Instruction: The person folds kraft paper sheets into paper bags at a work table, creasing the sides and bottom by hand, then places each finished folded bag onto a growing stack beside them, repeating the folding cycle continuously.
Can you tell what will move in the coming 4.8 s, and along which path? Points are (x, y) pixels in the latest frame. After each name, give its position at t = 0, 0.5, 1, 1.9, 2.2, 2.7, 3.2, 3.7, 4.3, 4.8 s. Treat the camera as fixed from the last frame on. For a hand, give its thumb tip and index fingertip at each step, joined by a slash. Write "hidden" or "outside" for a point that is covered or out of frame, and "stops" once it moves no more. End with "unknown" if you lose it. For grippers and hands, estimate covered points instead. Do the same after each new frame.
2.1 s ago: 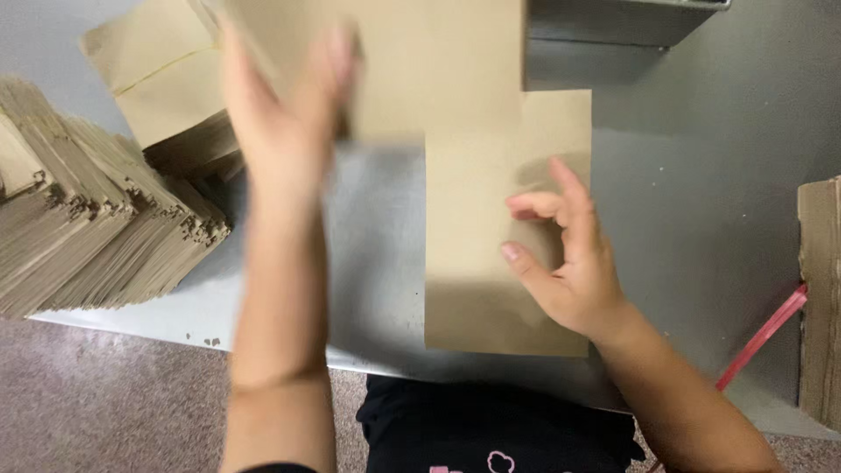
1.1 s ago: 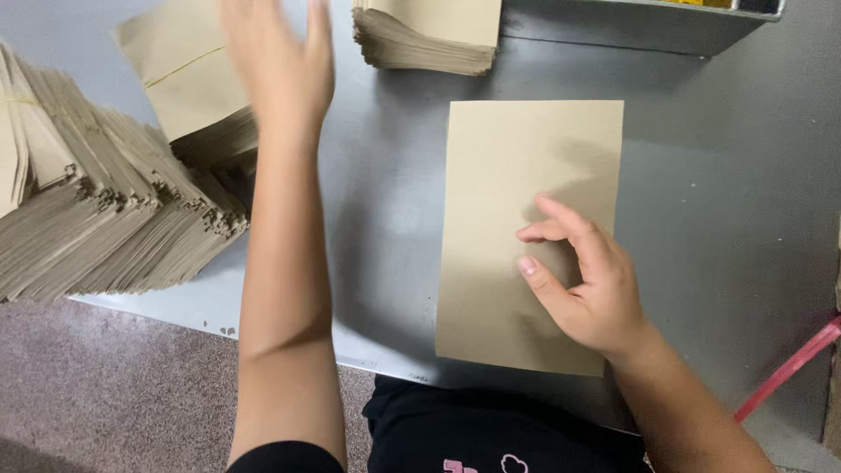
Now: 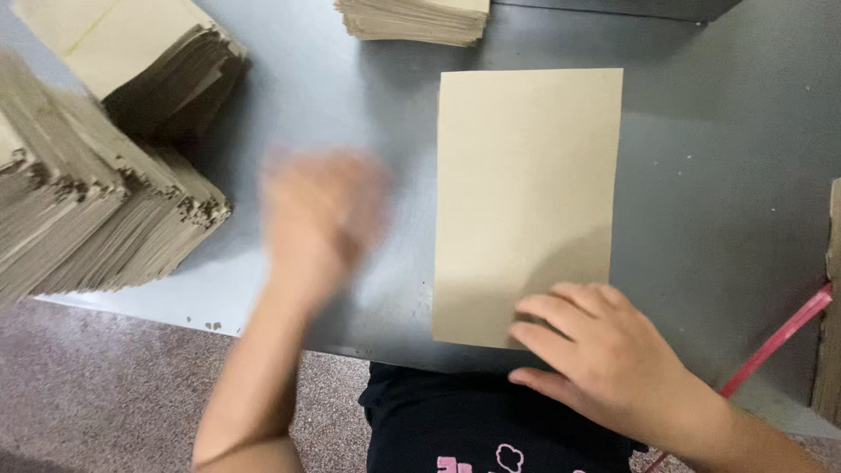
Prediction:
kraft paper sheet: (526, 208) (532, 205) (529, 205) (526, 240) (526, 238) (524, 215) (526, 215) (526, 215) (337, 205) (337, 205)
kraft paper sheet: hidden hidden hidden hidden (528, 102) (528, 102) (528, 102) (528, 102) (525, 203) (529, 238)
left hand: (367, 196)/(372, 157) (483, 349)/(477, 335) (469, 352)/(482, 331) (445, 310)/(477, 285) (458, 281)/(466, 238) (468, 252)/(459, 218) (484, 280)/(448, 212) (495, 297)/(528, 262) (359, 285)/(363, 254) (445, 323)/(478, 293)
right hand: (515, 379)/(517, 332) (532, 355)/(526, 325) (534, 355)/(524, 325) (544, 382)/(535, 355) (592, 345)/(596, 272) (586, 269)/(617, 196) (510, 326)/(510, 285) (535, 361)/(547, 339) (532, 356)/(535, 340) (572, 373)/(576, 334)

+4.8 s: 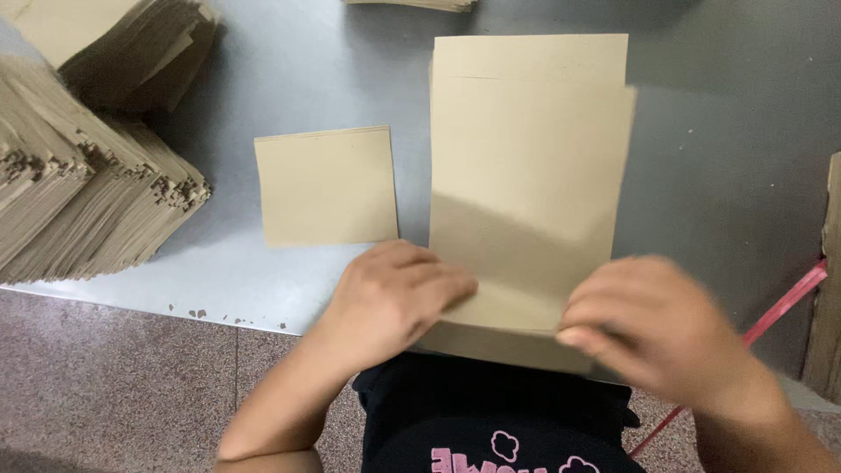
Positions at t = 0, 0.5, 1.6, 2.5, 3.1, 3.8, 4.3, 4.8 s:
kraft paper sheet: (527, 217) (530, 204) (510, 168) (324, 184) stops
kraft paper sheet: hidden (518, 317) (518, 317) (507, 243) (523, 187) (532, 190) (532, 187) (527, 197)
left hand: (440, 306)/(473, 275) (460, 230)/(397, 133) (468, 239)/(438, 176) (311, 235)/(320, 224) (463, 332)/(484, 308) (475, 343)/(471, 304) (462, 312)/(476, 286) (440, 272)/(476, 241)
right hand: (567, 353)/(572, 314) (581, 246)/(659, 143) (500, 266)/(500, 238) (546, 350)/(527, 325) (528, 324)/(520, 296) (532, 342)/(514, 304) (540, 334)/(513, 296) (571, 302)/(582, 259)

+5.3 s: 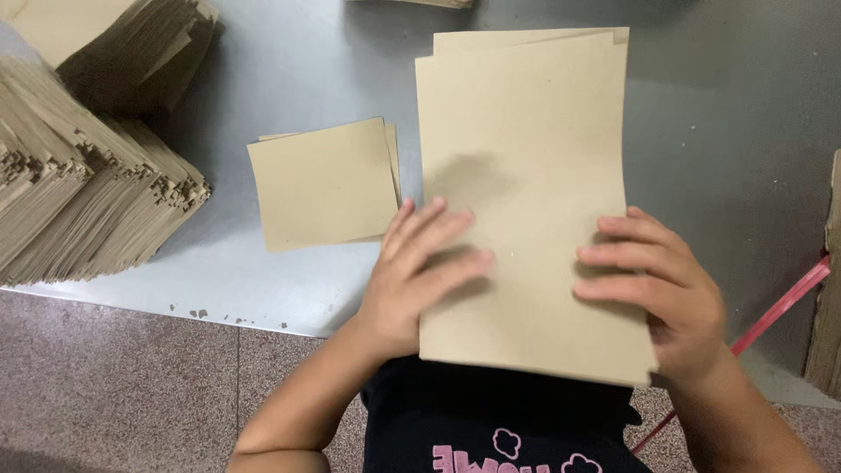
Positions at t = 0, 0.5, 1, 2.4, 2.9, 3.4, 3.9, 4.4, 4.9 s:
kraft paper sheet: (526, 210) (521, 201) (505, 199) (521, 193) (521, 195) (374, 168) (323, 181) stops
kraft paper sheet: hidden hidden hidden (528, 73) (528, 73) (528, 73) (526, 180) (541, 189) (527, 165)
left hand: (476, 312)/(484, 266) (478, 310)/(492, 271) (471, 305)/(494, 295) (469, 235)/(457, 206) (462, 273)/(464, 198) (326, 233)/(344, 215) (448, 333)/(452, 277) (471, 224)/(421, 147) (484, 193)/(460, 152)
right hand: (583, 312)/(581, 284) (557, 336)/(564, 280) (560, 368)/(554, 287) (563, 231)/(587, 196) (586, 322)/(606, 273) (541, 335)/(539, 314) (543, 333)/(549, 323) (587, 249)/(623, 195) (579, 203)/(591, 180)

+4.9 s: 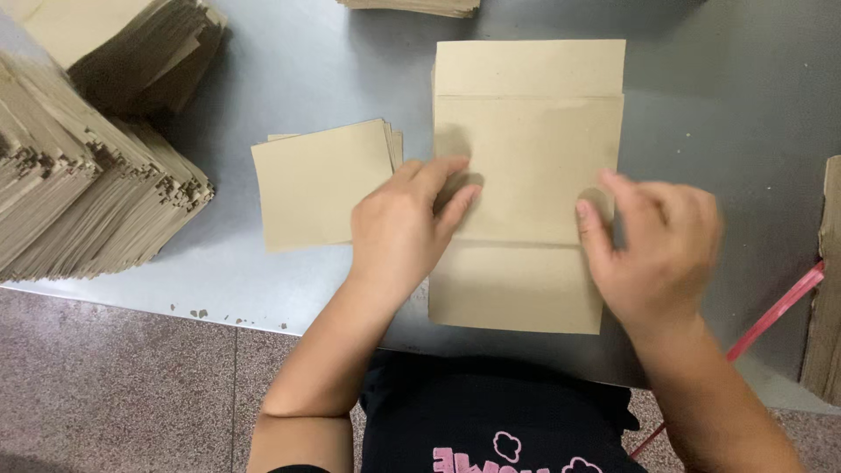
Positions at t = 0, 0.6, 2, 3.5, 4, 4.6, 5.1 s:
kraft paper sheet: (527, 171) (530, 171) (336, 206) hidden hidden hidden hidden
kraft paper sheet: (516, 286) (516, 286) (518, 176) (350, 215) stops
kraft paper sheet: hidden hidden (516, 291) (525, 184) stops
left hand: (484, 198)/(462, 158) (486, 255)/(510, 220) (465, 216)/(457, 161) (340, 281)/(339, 257) (478, 332)/(472, 314) (464, 335)/(469, 316) (465, 337)/(484, 315)
right hand: (578, 208)/(590, 187) (547, 328)/(558, 296) (589, 214)/(641, 154) (526, 339)/(523, 318) (525, 339)/(530, 321) (538, 343)/(527, 317) (539, 343)/(528, 314)

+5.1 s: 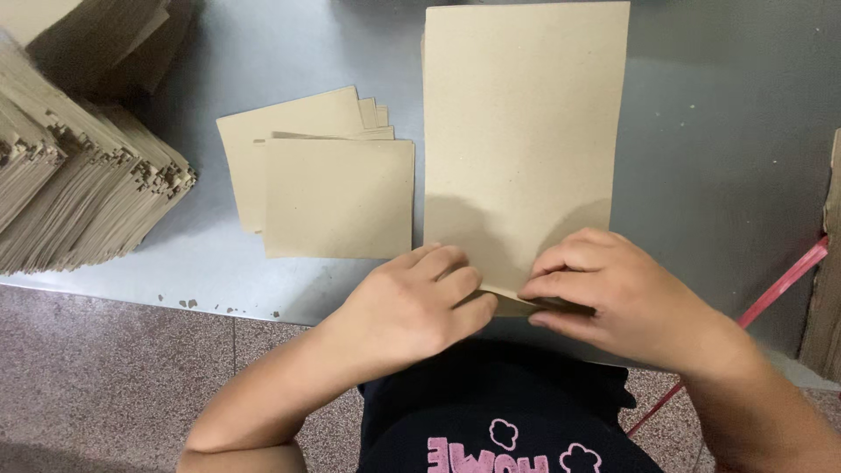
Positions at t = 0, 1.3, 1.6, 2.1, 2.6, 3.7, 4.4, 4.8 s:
kraft paper sheet: (522, 158) (523, 176) (522, 173) (523, 175) (357, 181) (326, 192) stops
kraft paper sheet: hidden (512, 285) (512, 285) (512, 285) (512, 285) (526, 206) (526, 125) (523, 129)
left hand: (461, 321)/(480, 299) (454, 208)/(449, 178) (475, 227)/(449, 182) (474, 267)/(483, 213) (322, 246)/(330, 225) (434, 265)/(474, 239) (463, 148)/(451, 131) (452, 199)/(413, 110)
right hand: (536, 325)/(524, 296) (578, 233)/(643, 145) (559, 244)/(566, 211) (584, 296)/(592, 268) (531, 330)/(530, 303) (584, 316)/(579, 250) (577, 183)/(595, 144) (578, 238)/(583, 210)

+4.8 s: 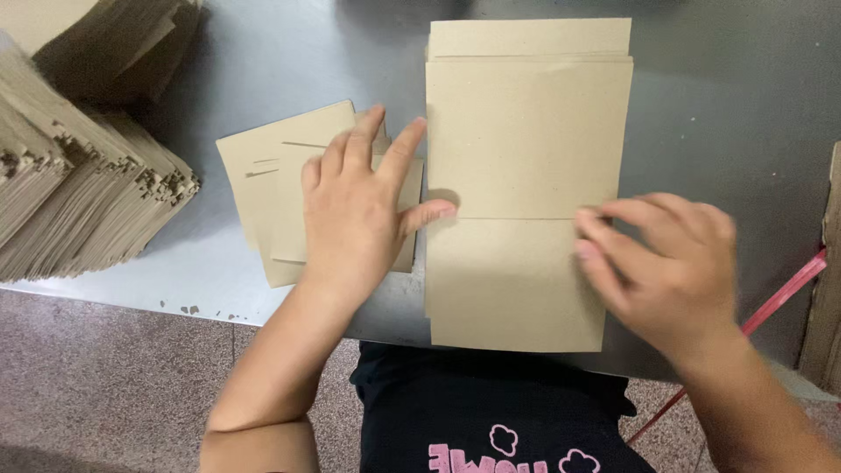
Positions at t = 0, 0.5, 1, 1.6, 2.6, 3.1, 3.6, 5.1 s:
kraft paper sheet: (526, 141) (484, 142) (322, 211) stops
kraft paper sheet: (518, 279) (518, 279) (521, 198) (521, 196) (525, 218) (517, 139) (516, 133) (448, 142)
left hand: (454, 208)/(416, 119) (421, 226)/(440, 199) (415, 296)/(414, 268) (469, 366)/(486, 325) (457, 228)/(453, 206) (456, 150)/(454, 127) (450, 140)/(450, 124) (395, 215)/(396, 189)
right hand: (579, 247)/(584, 219) (532, 355)/(527, 313) (532, 345)/(527, 319) (537, 358)/(534, 325) (595, 292)/(598, 227) (592, 177)/(650, 118) (588, 164)/(613, 123) (525, 355)/(521, 305)

